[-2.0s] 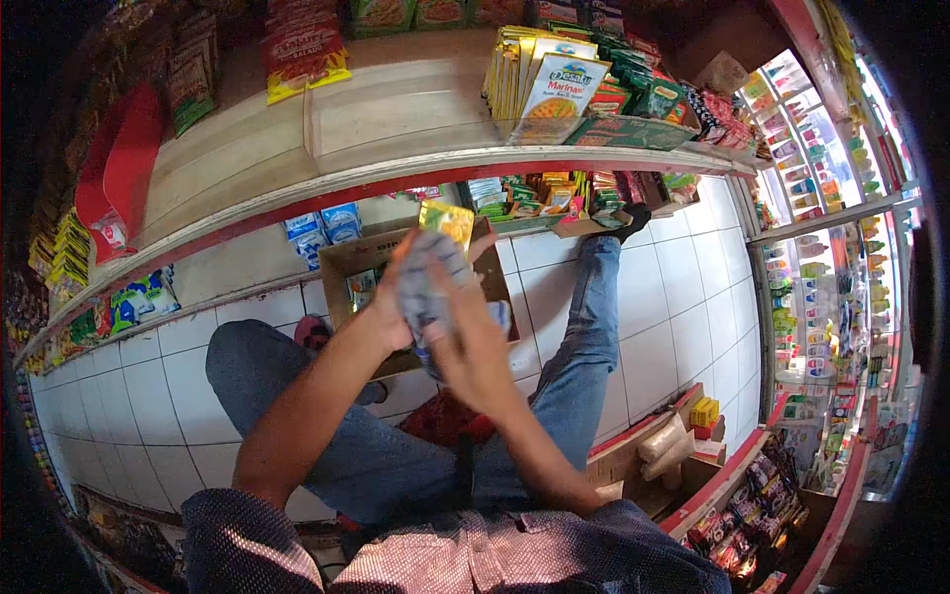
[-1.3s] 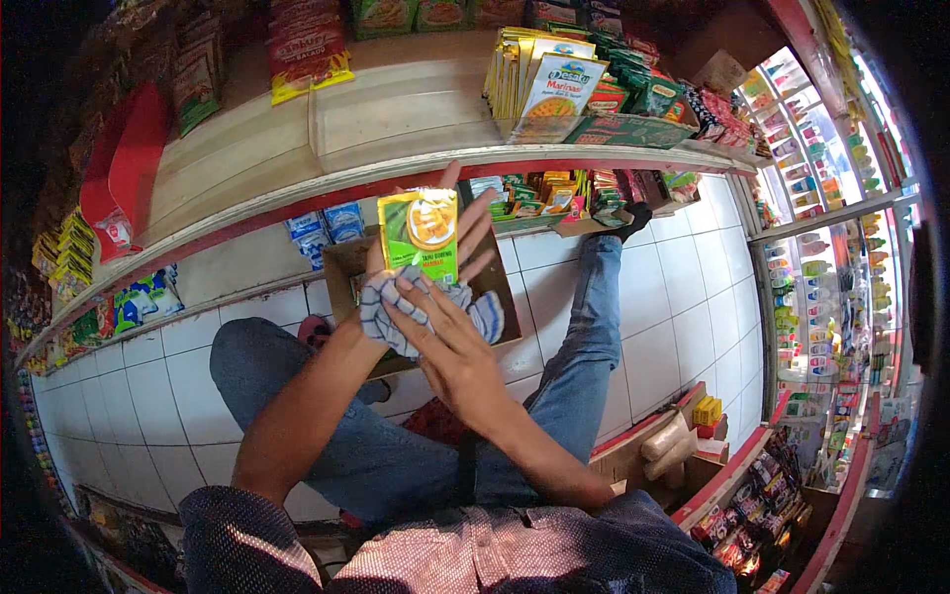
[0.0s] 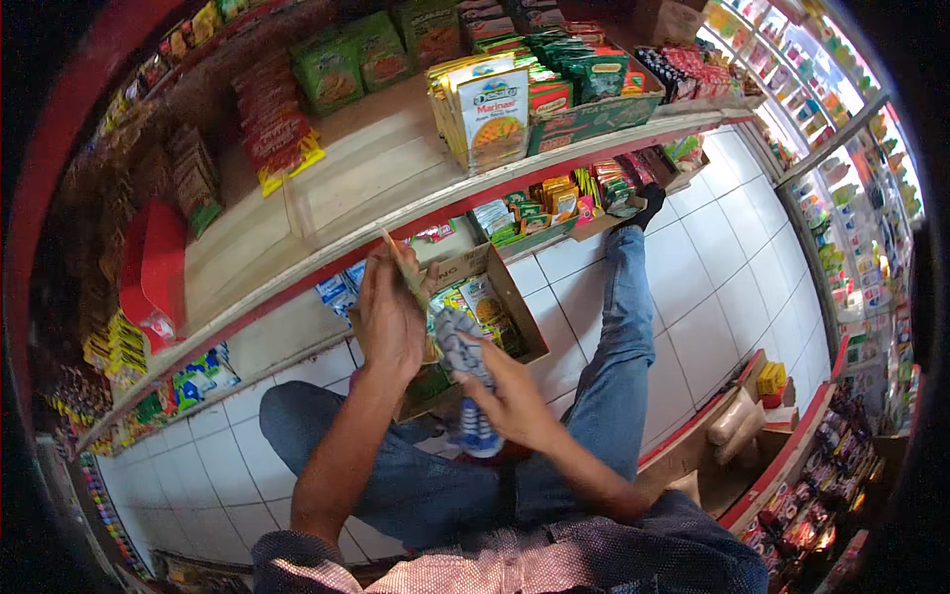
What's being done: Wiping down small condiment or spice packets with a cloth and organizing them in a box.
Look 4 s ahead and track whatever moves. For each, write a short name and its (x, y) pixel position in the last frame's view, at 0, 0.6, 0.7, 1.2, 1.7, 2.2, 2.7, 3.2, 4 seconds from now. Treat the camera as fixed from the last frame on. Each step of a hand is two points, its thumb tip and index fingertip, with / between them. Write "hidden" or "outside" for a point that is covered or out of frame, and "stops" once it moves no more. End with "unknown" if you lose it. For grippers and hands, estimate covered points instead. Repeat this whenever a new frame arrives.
blue and white striped cloth: (468, 371) (518, 407) (521, 410) (519, 414) (559, 378) (555, 376) (575, 376) (532, 372) (497, 321)
Desaku Marinasi spice packet: (407, 272) (489, 101) (487, 107) (490, 104) (496, 110) stops
Desaku Marinasi spice packet: hidden (428, 351) (428, 351) (428, 351) (428, 351) (428, 351) (460, 320) (487, 326) (437, 278)
left hand: (381, 252)/(400, 246) (446, 100)/(432, 99) (447, 102)/(434, 103) (460, 99)/(440, 103) (466, 280)/(461, 276) (419, 348)/(427, 333) (448, 313)/(444, 314) (483, 315)/(489, 302) (445, 269)/(492, 260)
right hand: (459, 379)/(459, 333) (512, 380)/(507, 357) (513, 385)/(506, 361) (513, 389)/(504, 366) (574, 330)/(571, 317) (574, 323)/(568, 314) (592, 321)/(589, 313) (531, 318)/(522, 306) (499, 342)/(496, 304)

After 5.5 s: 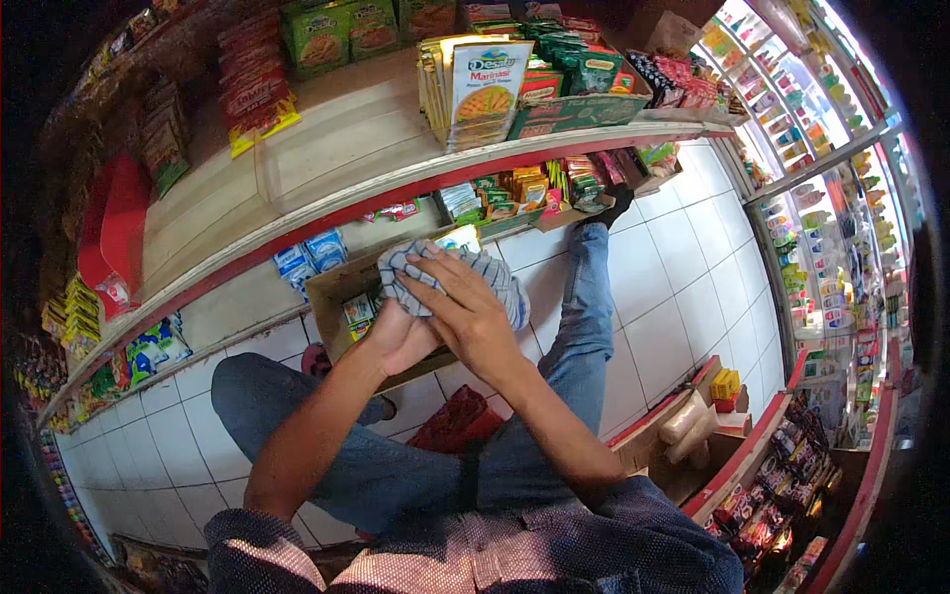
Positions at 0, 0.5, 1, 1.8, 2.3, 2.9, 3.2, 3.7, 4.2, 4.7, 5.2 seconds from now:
blue and white striped cloth: (438, 279) (441, 260) (510, 305) (419, 266) (394, 287) (449, 374) (490, 385) (489, 396) (488, 402) (542, 363) (541, 360)
Desaku Marinasi spice packet: (457, 245) (438, 306) (435, 257) (404, 290) (414, 259) (389, 263) (459, 144) (489, 83) (489, 86) (483, 98) (483, 98)
left hand: (420, 258)/(462, 257) (427, 263)/(468, 261) (403, 238)/(433, 237) (387, 243)/(427, 202) (387, 259)/(423, 237) (360, 235)/(412, 213) (419, 145)/(413, 134) (441, 77)/(427, 78) (457, 83)/(433, 75) (426, 266)/(424, 249) (448, 306)/(443, 295)
right hand: (436, 304)/(411, 268) (435, 304)/(422, 257) (524, 297)/(513, 280) (426, 319)/(407, 272) (400, 317)/(372, 266) (459, 366)/(435, 339) (492, 349)/(481, 335) (481, 359)/(471, 342) (479, 363)/(469, 346) (577, 307)/(564, 299) (577, 310)/(561, 309)

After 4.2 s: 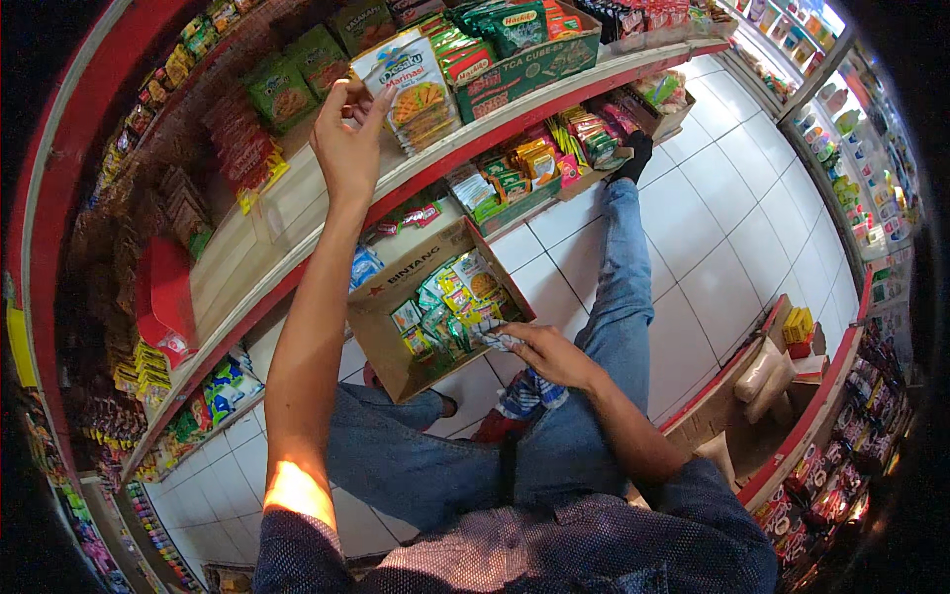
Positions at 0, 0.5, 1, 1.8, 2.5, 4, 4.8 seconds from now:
blue and white striped cloth: (527, 383) (581, 335) (583, 332) (550, 274) (395, 278) (415, 277) (400, 266)
Desaku Marinasi spice packet: (477, 276) (477, 276) (477, 276) (446, 269) (416, 251) (409, 268) (421, 268)
left hand: (392, 92)/(370, 94) (446, 262)/(443, 246) (493, 296)/(489, 286) (443, 288)/(445, 262) (369, 264)/(410, 237) (364, 257)/(412, 239) (386, 260)/(423, 237)
right hand: (512, 346)/(499, 330) (604, 270)/(592, 265) (609, 272)/(594, 275) (563, 267)/(571, 244) (424, 303)/(395, 246) (437, 310)/(402, 272) (421, 300)/(383, 262)

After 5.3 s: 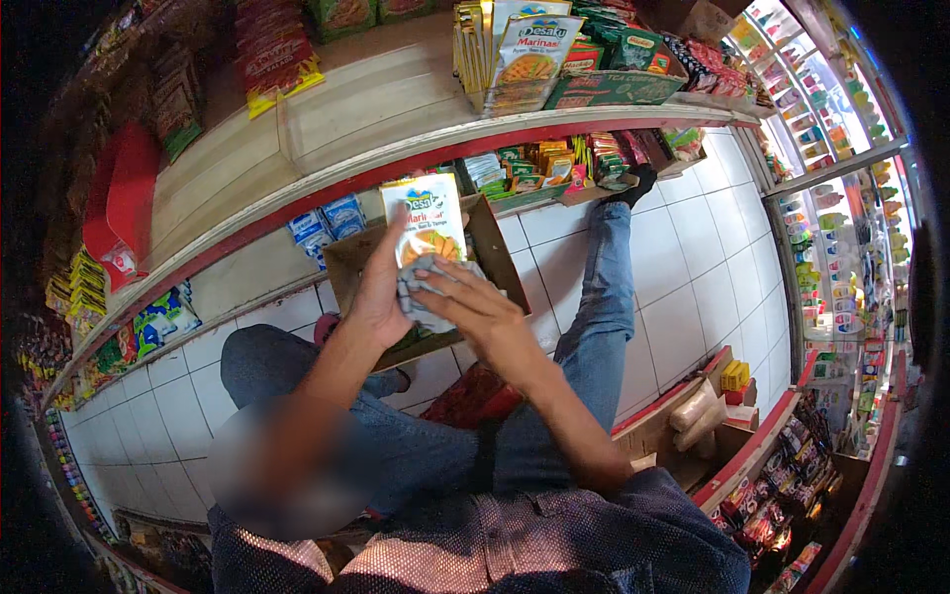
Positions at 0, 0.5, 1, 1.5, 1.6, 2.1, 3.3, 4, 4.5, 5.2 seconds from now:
blue and white striped cloth: (433, 290) (471, 268) (475, 256) (448, 265) (454, 283) (443, 274) (496, 327) (653, 237) (626, 143) (585, 320)
Desaku Marinasi spice packet: (425, 227) (452, 246) (457, 228) (427, 236) (417, 239) (414, 238) (455, 197) (523, 38) (511, 27) (516, 41)
left hand: (402, 207)/(439, 207) (462, 248)/(471, 221) (416, 233)/(465, 224) (399, 221)/(448, 193) (391, 214)/(444, 185) (391, 201)/(441, 176) (435, 150)/(446, 159) (494, 21)/(478, 22) (510, 55)/outside (506, 64)/outside
right hand: (458, 311)/(430, 281) (476, 269)/(474, 222) (455, 275)/(428, 227) (432, 298)/(410, 249) (443, 311)/(413, 268) (453, 316)/(431, 270) (507, 296)/(499, 285) (562, 154)/(559, 122) (514, 72)/(539, 57) (569, 266)/(569, 250)

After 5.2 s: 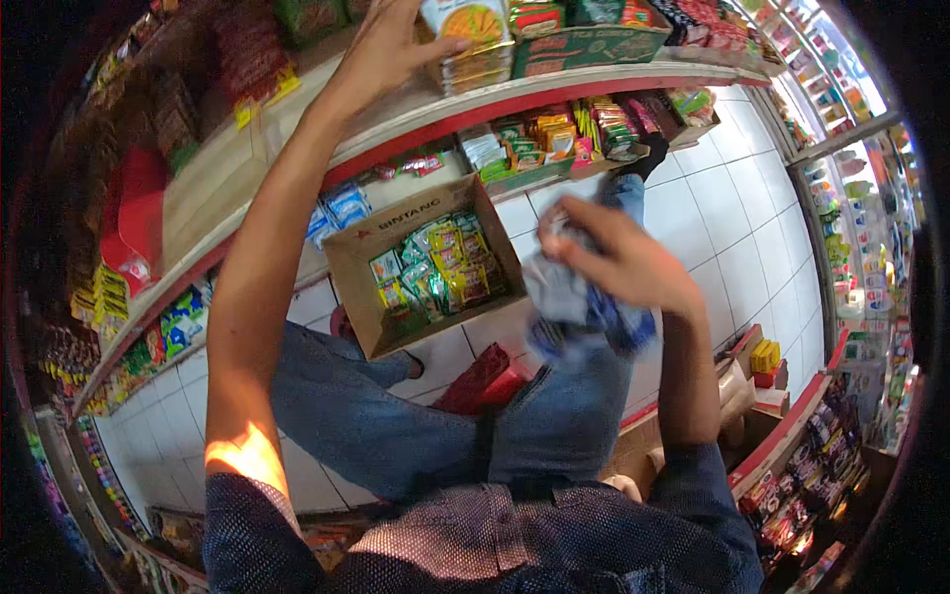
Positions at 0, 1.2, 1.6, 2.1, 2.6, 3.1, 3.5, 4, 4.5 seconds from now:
blue and white striped cloth: (576, 297) (550, 311) stops
left hand: (462, 42)/outside (466, 56)/outside (465, 52)/outside (462, 62)/outside (457, 43)/outside (449, 51)/(415, 31) (452, 54)/(430, 58) (446, 51)/(429, 42) (448, 64)/(423, 44)
right hand: (545, 239)/(550, 223) (494, 27)/outside (483, 40)/outside (481, 45)/outside (473, 40)/outside (475, 40)/outside (466, 41)/outside (482, 27)/outside (492, 7)/outside

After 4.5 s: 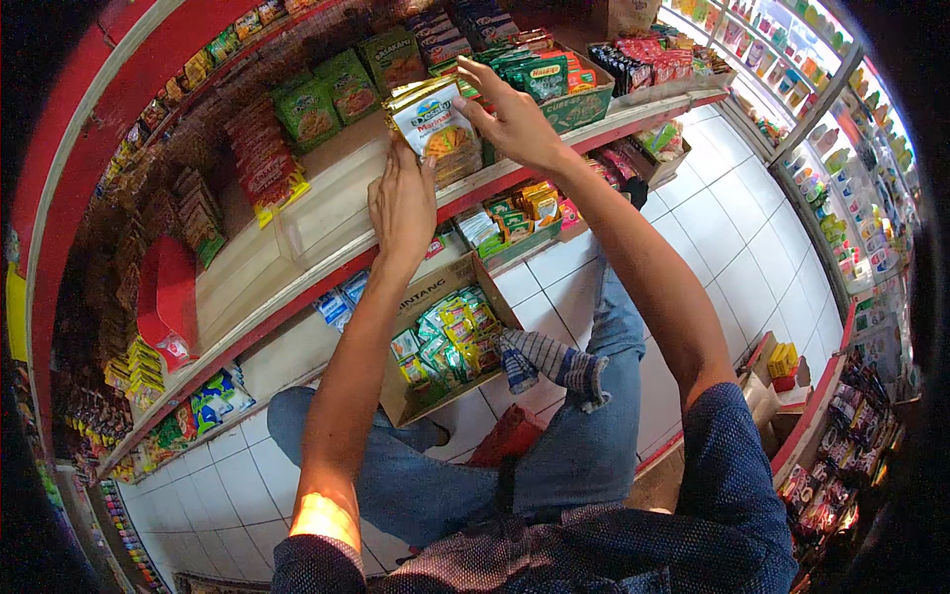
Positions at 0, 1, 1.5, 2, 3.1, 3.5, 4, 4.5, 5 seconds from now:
blue and white striped cloth: (552, 364) (552, 364) (552, 364) (609, 364) (634, 345) (411, 294) (403, 299) (391, 295) (378, 302)
small yellow seasoning sachet: hidden hidden hidden (448, 330) (485, 326) (428, 331) (408, 338) (400, 343) (392, 345)
left hand: (429, 159)/(407, 143) (426, 140)/(403, 76) (397, 223)/(375, 187) (418, 359)/(413, 353) (481, 319)/(476, 327) (384, 288)/(424, 264) (354, 292)/(413, 266) (343, 291)/(410, 268) (328, 291)/(400, 260)
right hand: (456, 104)/(460, 67) (443, 134)/(424, 73) (534, 304)/(525, 252) (692, 316)/(660, 303) (654, 328)/(640, 313) (437, 322)/(434, 299) (420, 336)/(396, 305) (414, 330)/(387, 298) (400, 341)/(372, 308)

